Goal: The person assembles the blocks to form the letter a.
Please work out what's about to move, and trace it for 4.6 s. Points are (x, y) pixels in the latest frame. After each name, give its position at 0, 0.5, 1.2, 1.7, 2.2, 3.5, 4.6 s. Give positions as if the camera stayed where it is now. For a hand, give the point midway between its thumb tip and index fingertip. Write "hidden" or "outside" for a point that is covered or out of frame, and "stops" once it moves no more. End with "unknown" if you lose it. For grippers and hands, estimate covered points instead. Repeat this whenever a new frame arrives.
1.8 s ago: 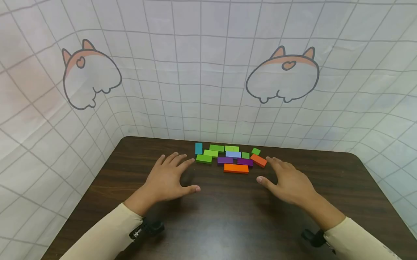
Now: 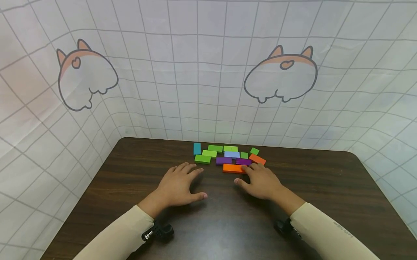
long orange block: (235, 168) (235, 170) (235, 174) (237, 177) (241, 177) stops
right hand: (237, 172) (239, 173) (236, 176) (236, 179) (238, 180) (241, 181) (248, 157)

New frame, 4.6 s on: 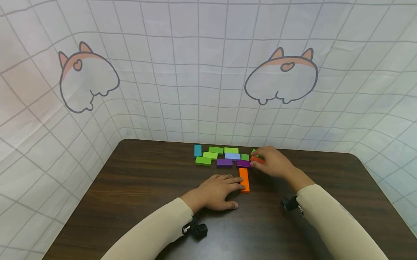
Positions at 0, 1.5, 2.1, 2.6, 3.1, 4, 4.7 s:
small green square block: (245, 157) (245, 153) (250, 154) (251, 165) (251, 182) (247, 197) (246, 197)
right hand: (249, 158) (243, 153) (249, 155) (250, 166) (250, 182) (246, 196) (245, 197)

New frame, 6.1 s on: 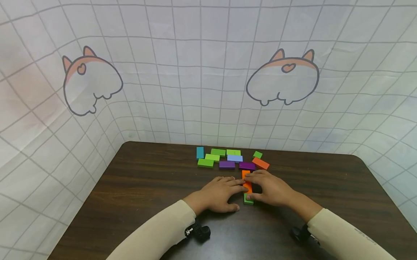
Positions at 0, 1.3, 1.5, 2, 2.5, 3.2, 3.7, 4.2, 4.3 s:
violet rectangular block: (227, 165) (227, 165) (227, 165) (228, 164) (229, 167) (234, 171) stops

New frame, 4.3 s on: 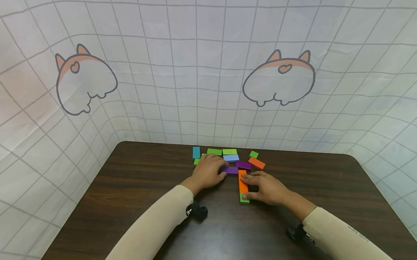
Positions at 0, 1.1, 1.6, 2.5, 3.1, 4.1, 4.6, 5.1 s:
green rectangular block: (197, 162) (203, 163) (203, 164) (205, 168) (208, 169) (215, 169) stops
left hand: (226, 167) (203, 163) (202, 164) (203, 168) (207, 168) (213, 168) (213, 168) (206, 162)

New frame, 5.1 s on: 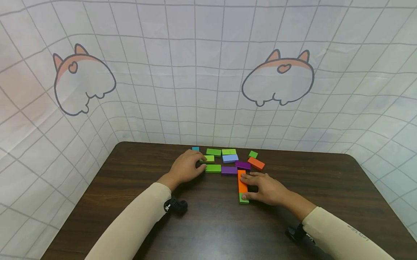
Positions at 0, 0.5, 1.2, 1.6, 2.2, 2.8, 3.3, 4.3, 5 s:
teal rectangular block: (195, 149) (196, 152) (194, 159) (193, 163) (193, 164) (196, 170) (206, 179) (227, 200) (235, 210)
left hand: (206, 162) (198, 158) (195, 165) (194, 165) (194, 163) (197, 169) (205, 179) (226, 199) (234, 209)

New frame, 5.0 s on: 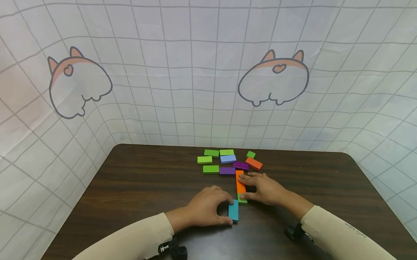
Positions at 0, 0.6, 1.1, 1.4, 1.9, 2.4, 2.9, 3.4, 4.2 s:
teal rectangular block: (233, 210) (236, 215) (239, 217) (240, 215) (243, 213) stops
left hand: (232, 209) (235, 213) (235, 215) (236, 214) (239, 212) (240, 212) (240, 210) (230, 189) (207, 165)

